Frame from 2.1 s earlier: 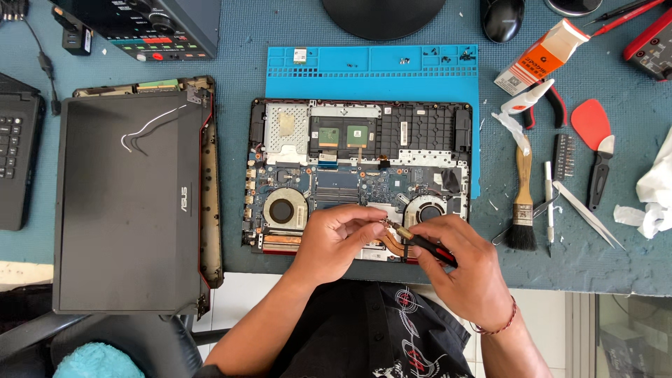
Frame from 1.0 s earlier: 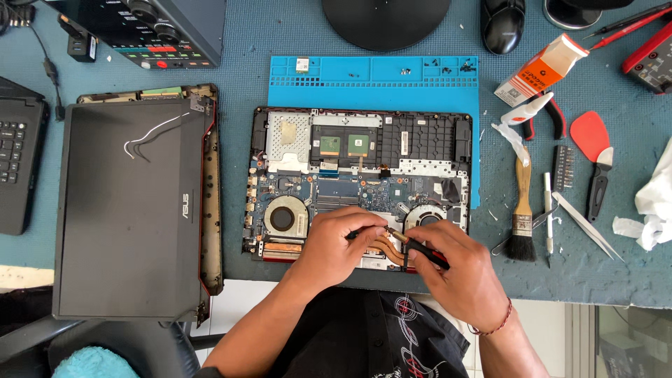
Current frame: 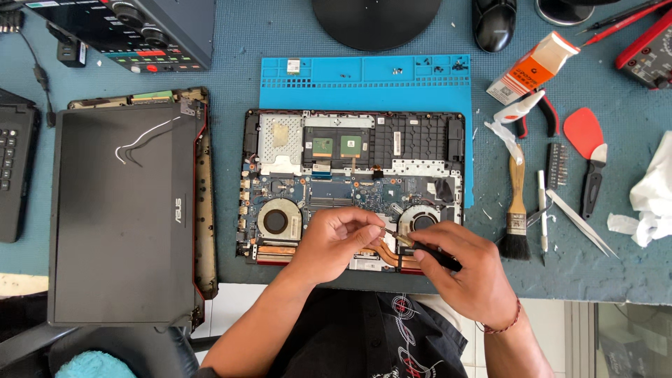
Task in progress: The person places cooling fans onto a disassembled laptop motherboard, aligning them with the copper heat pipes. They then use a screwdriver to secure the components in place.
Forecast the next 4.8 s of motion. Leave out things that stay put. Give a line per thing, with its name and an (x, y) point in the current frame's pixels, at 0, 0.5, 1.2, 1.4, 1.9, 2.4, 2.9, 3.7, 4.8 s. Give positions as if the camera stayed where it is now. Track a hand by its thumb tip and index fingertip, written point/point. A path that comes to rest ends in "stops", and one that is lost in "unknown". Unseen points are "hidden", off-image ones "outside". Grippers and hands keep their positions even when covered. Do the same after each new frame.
black and red screwdriver: (425, 249) (431, 251) (448, 235) (454, 215) (441, 212) (431, 216) (431, 213) (457, 220) (442, 220)
left hand: (378, 232)/(384, 227) (386, 234)/(390, 228) (387, 236)/(393, 228) (385, 221)/(390, 211) (375, 213)/(375, 200) (369, 222)/(370, 210) (365, 217)/(367, 203) (387, 215)/(395, 208) (364, 254)/(360, 246)
right hand: (417, 252)/(411, 236) (430, 254)/(424, 231) (449, 228)/(462, 219) (460, 213)/(482, 197) (457, 208)/(475, 204) (442, 206)/(465, 207) (449, 203)/(466, 205) (475, 213)/(490, 214) (458, 211)/(484, 200)

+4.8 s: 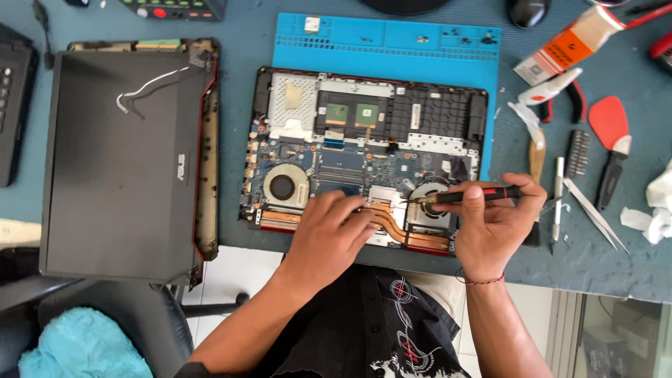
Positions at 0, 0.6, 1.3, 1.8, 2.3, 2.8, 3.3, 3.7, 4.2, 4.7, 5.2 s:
black and red screwdriver: (460, 196) (454, 192) (453, 184) (444, 188) (432, 196) (401, 204) (392, 203) (392, 202) hidden hidden hidden
left hand: (375, 225)/(371, 218) (370, 232)/(363, 214) (379, 230)/(368, 215) (376, 230)/(371, 215) (373, 230)/(370, 215) (374, 233)/(380, 213) (371, 234)/(371, 219) (371, 234)/(375, 215) (368, 232)/(366, 217) (362, 251)/(364, 217) (372, 248)/(378, 233)
right hand: (479, 188)/(507, 178) (476, 181)/(498, 167) (473, 173)/(494, 159) (453, 183)/(482, 168) (430, 193)/(457, 178) (397, 204)/(405, 195) (373, 197)/(400, 200) (401, 209)/(404, 200) (375, 192)/(393, 197) (397, 193)/(415, 188) (395, 196)/(413, 189)

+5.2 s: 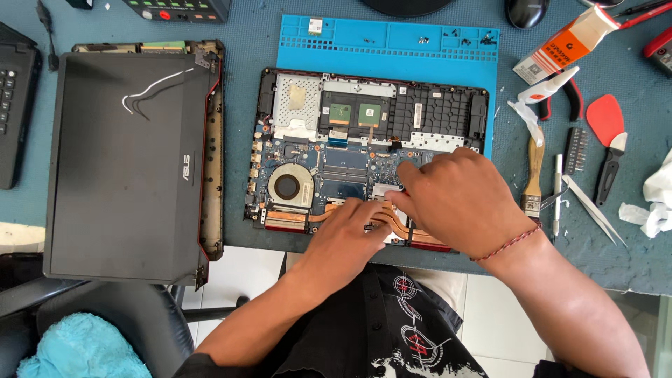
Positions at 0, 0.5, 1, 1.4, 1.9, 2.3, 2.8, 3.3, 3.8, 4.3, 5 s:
right hand: (403, 191)/(420, 184) (404, 205)/(411, 186) (408, 203)/(408, 186) (401, 199)/(405, 186) (405, 189)/(414, 179) (392, 191)/(417, 184) (391, 200)/(413, 190) (407, 205)/(414, 200) (403, 202)/(421, 193) (412, 202)/(418, 197) (413, 198)/(423, 192)

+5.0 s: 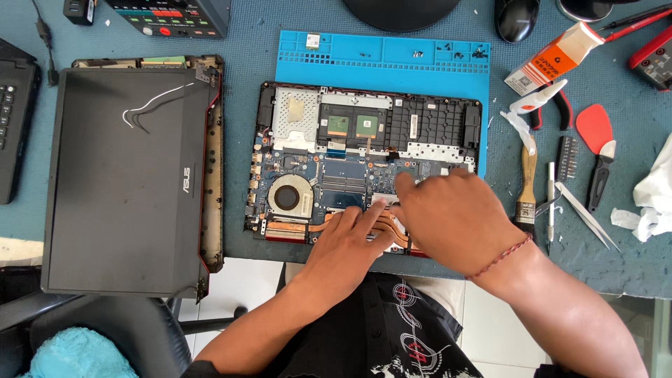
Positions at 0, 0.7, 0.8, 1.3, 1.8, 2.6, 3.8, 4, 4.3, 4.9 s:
black and red screwdriver: (396, 205) (396, 207) (397, 207) (399, 206) (445, 212) (444, 228) (433, 221) (442, 216) (420, 219) (381, 228)
left hand: (378, 252)/(387, 238) (378, 253)/(386, 238) (378, 252)/(387, 237) (379, 252)/(386, 238) (399, 236)/(389, 209) (401, 229)/(406, 226) (381, 214)/(380, 205) (385, 221)/(385, 214) (386, 241)/(383, 213) (377, 249)/(361, 236)
right hand: (411, 207)/(421, 200) (411, 211)/(416, 202) (413, 211)/(418, 203) (408, 208)/(418, 202) (458, 198)/(457, 219) (447, 225)/(440, 219) (441, 226)/(448, 218) (455, 215)/(479, 205) (418, 224)/(441, 189) (372, 232)/(374, 206)

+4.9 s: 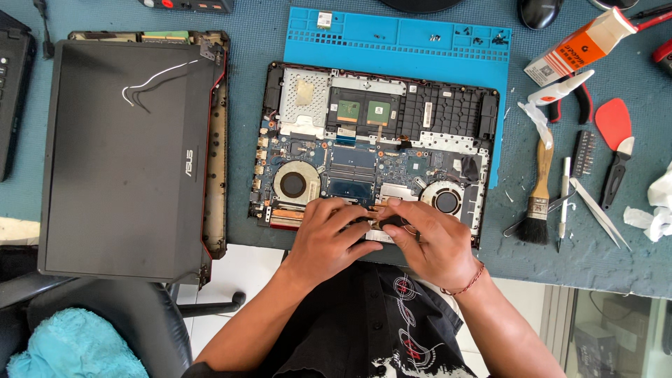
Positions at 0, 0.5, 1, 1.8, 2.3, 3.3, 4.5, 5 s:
left hand: (385, 242)/(369, 228) (382, 234)/(365, 232) (382, 238)/(365, 237) (380, 239)/(362, 240) (385, 243)/(367, 236) (381, 243)/(363, 238) stops
right hand: (383, 226)/(386, 198) (366, 233)/(364, 225) (382, 236)/(377, 231) (361, 232)/(378, 235) (373, 230)/(394, 225) (381, 248)/(391, 249) (378, 249)/(373, 231) (367, 250)/(388, 236)

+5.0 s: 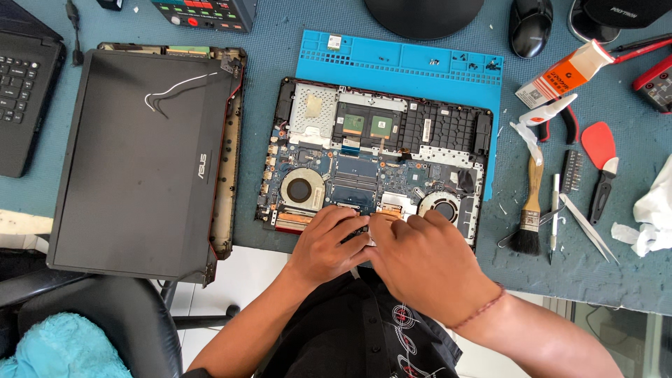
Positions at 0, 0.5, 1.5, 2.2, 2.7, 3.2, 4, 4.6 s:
right hand: (368, 250)/(389, 237) (396, 258)/(378, 242) (366, 240)/(398, 237) (395, 242)/(397, 234) (369, 228)/(380, 235) (382, 238)/(395, 241) (390, 244)/(397, 235) (402, 246)/(390, 243)

